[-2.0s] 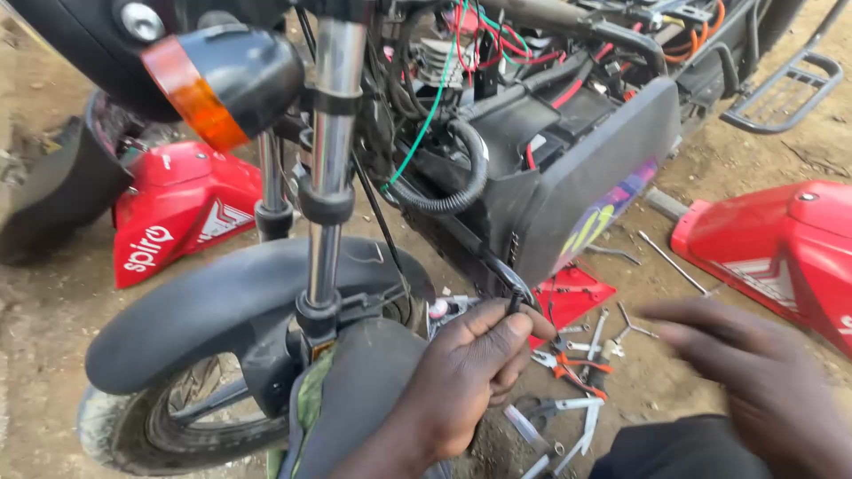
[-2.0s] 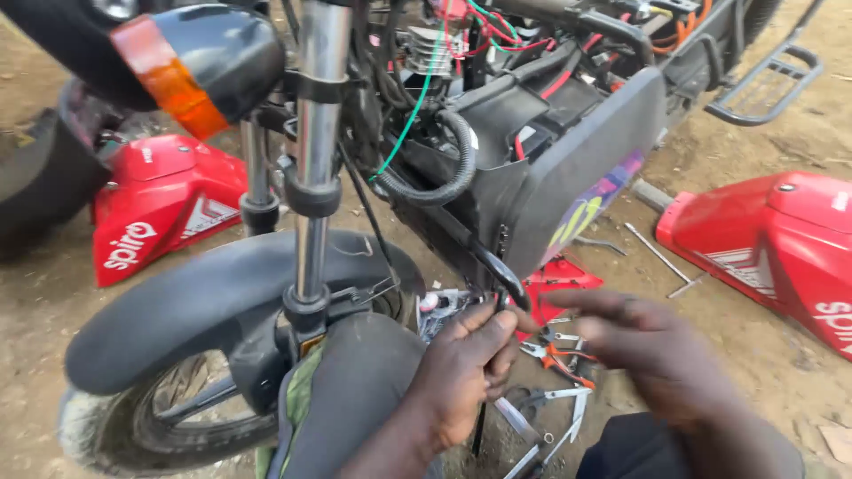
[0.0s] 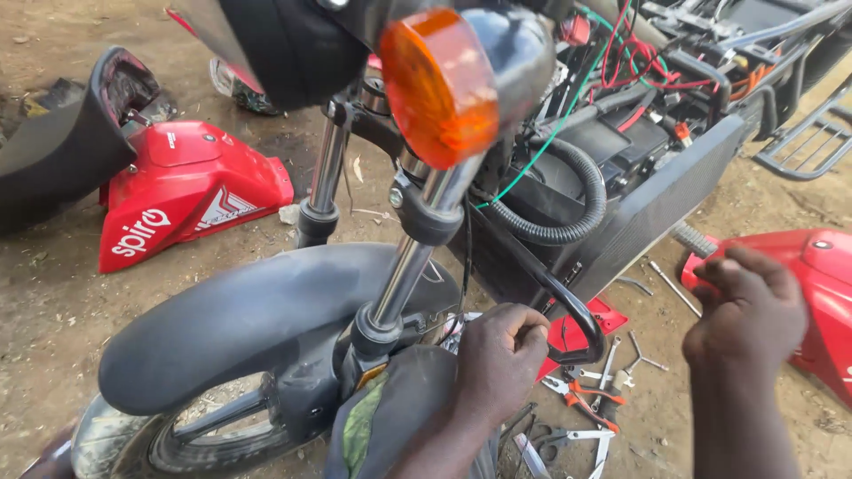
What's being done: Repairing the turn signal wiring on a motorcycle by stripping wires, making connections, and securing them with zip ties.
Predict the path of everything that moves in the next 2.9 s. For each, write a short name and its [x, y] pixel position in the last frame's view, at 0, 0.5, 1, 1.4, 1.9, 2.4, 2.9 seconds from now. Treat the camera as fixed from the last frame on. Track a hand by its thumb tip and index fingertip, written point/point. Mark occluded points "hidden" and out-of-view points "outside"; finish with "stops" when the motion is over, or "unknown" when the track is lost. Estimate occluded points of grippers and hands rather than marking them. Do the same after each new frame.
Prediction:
black rubber wiring harness boot: hidden hidden hidden [527, 174] [549, 123] [595, 56] outside
left hand: [531, 328]/[543, 332] [486, 311]/[480, 282] [524, 278]/[511, 197] [561, 288]/[569, 217] [574, 292]/[580, 213] [608, 290]/[667, 244] [561, 296]/[593, 287]
right hand: [716, 271]/[732, 257] [533, 251]/[518, 241] [487, 157]/[496, 137] [510, 128]/[510, 131] [553, 96]/[549, 98] [558, 118]/[610, 16] [625, 23]/outside

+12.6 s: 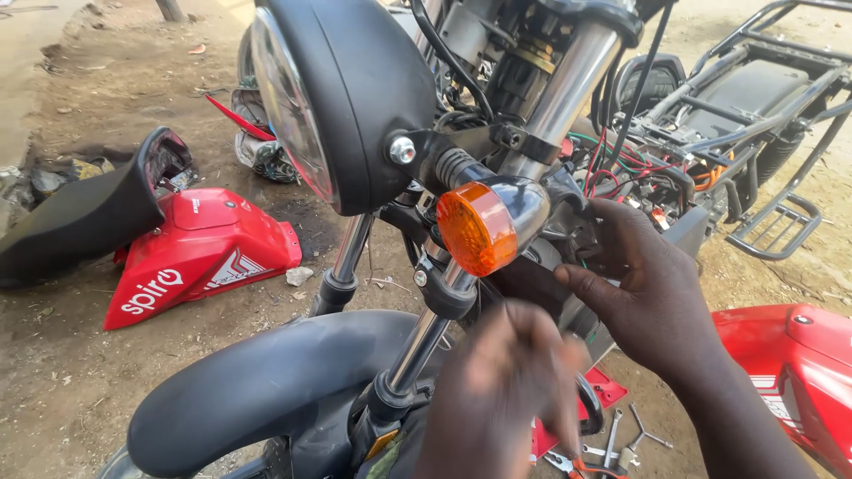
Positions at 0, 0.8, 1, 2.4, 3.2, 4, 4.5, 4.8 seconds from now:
black rubber wiring harness boot: [566, 220] [567, 218] [572, 217] [545, 222] [565, 217] [567, 210] [563, 220] [560, 219]
black cable with red and green wire ends: [610, 166] [610, 166] [610, 166] [694, 130] [658, 173] [673, 173] [682, 176] [685, 177]
left hand: [566, 310]/[548, 337] [564, 225]/[565, 197] [566, 221]/[547, 186] [571, 228]/[564, 227] [633, 237]/[604, 189] [638, 233]/[585, 179] [643, 256]/[589, 208] [638, 247]/[572, 201]
right hand: [558, 272]/[585, 208] [598, 257]/[597, 208] [605, 227]/[591, 198] [687, 163]/[672, 165] [632, 249]/[638, 252] [658, 267]/[648, 236] [672, 262]/[661, 238] [668, 272]/[647, 242]

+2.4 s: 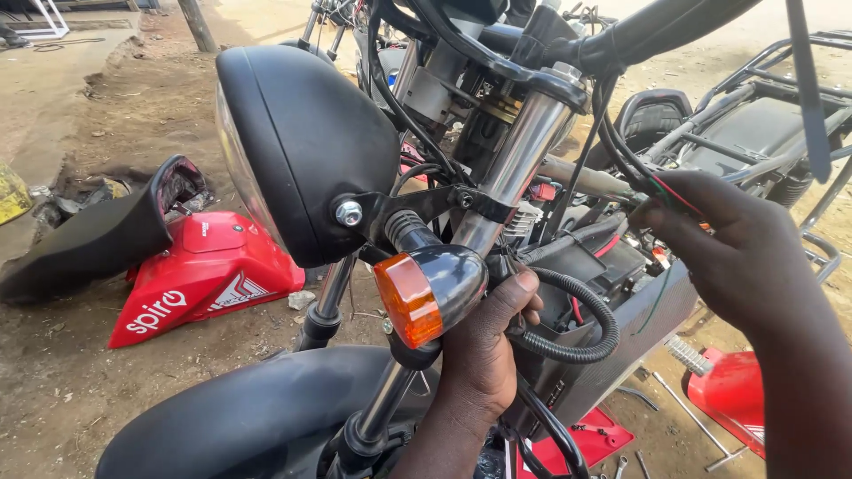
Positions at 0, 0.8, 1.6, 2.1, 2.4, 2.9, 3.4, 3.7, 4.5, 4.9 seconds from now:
black rubber wiring harness boot: [503, 269] [512, 269] [520, 260] [517, 269] [515, 268] [512, 268] [511, 272] [512, 272] [518, 269] [517, 264]
black cable with red and green wire ends: [652, 182] [611, 226] [622, 228] [631, 231] [631, 233] [664, 247] [682, 232] [649, 239] [610, 236] [621, 234]
left hand: [528, 276]/[523, 274] [573, 293]/[552, 241] [586, 288]/[542, 228] [593, 310]/[545, 257] [589, 300]/[531, 249] [576, 296]/[538, 266] [574, 303]/[546, 277] [573, 310]/[549, 287] [577, 296]/[566, 299] [566, 286]/[554, 288]
right hand: [646, 214]/[634, 214] [587, 301]/[594, 304] [609, 322]/[601, 289] [625, 318]/[615, 291] [618, 328]/[600, 295] [749, 352]/[699, 339] outside/[800, 375] [790, 343]/[708, 358] [720, 317]/[669, 334] [842, 251]/[742, 265]

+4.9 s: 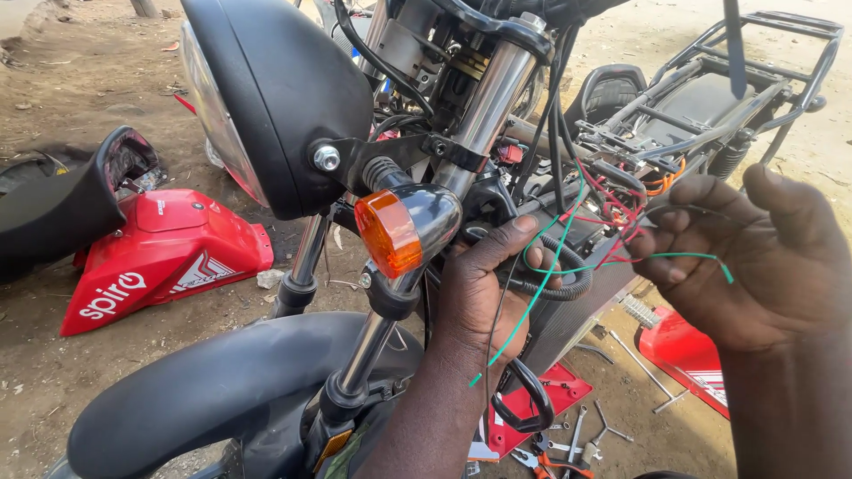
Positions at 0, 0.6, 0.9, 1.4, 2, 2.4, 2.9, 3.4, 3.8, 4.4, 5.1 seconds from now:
black cable with red and green wire ends: [580, 173] [559, 169] [577, 167] [541, 163] [558, 173] [559, 174] [560, 174] [560, 172] [573, 179] [573, 178] [560, 186]
left hand: [532, 225]/[521, 228] [524, 233]/[516, 234] [520, 231]/[509, 230] [519, 238]/[520, 230] [550, 237]/[541, 226] [556, 247]/[542, 218] [549, 251]/[530, 235] [546, 242]/[528, 224] [544, 243]/[534, 229] [551, 241]/[538, 232] [567, 230]/[564, 202]
right hand: [758, 178]/[681, 198] [643, 242]/[639, 214] [695, 203]/[698, 186] [544, 204]/[558, 196] [599, 241]/[591, 231] [566, 253]/[571, 235] [577, 251]/[571, 227] [583, 251]/[574, 234] [587, 230]/[606, 256] [581, 220]/[572, 239] [567, 254]/[542, 234]

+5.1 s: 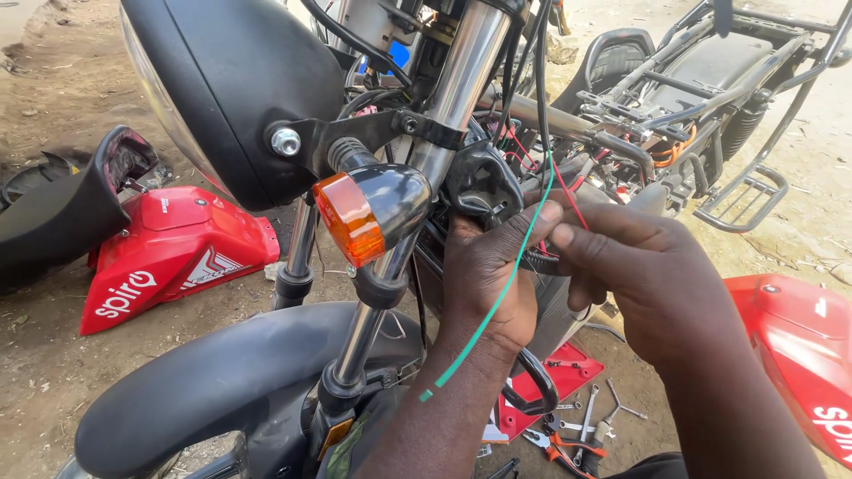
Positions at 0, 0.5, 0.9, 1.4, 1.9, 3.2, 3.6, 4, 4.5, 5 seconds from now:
black rubber wiring harness boot: [482, 184] [479, 191] [480, 197] [480, 205] [481, 210] [490, 169] [487, 186] [516, 141] [499, 186] [495, 156]
black cable with red and green wire ends: [551, 162] [589, 152] [551, 143] [580, 127] [567, 130] [541, 111] stops
left hand: [559, 211]/[555, 180] [526, 210]/[523, 229] [546, 227]/[522, 225] [546, 241]/[511, 218] [536, 245]/[520, 227] [551, 255]/[561, 253] [537, 306]/[529, 279] [535, 341]/[537, 254] [532, 288]/[474, 199] [510, 236]/[502, 173]
right hand: [562, 236]/[537, 216] [771, 183]/[772, 245] [650, 208]/[644, 170] [569, 164]/[566, 146] [572, 164]/[605, 119] [500, 169]/[506, 189] [460, 243]/[479, 158] [508, 164]/[539, 132] [549, 237]/[529, 181] [536, 275]/[533, 133]

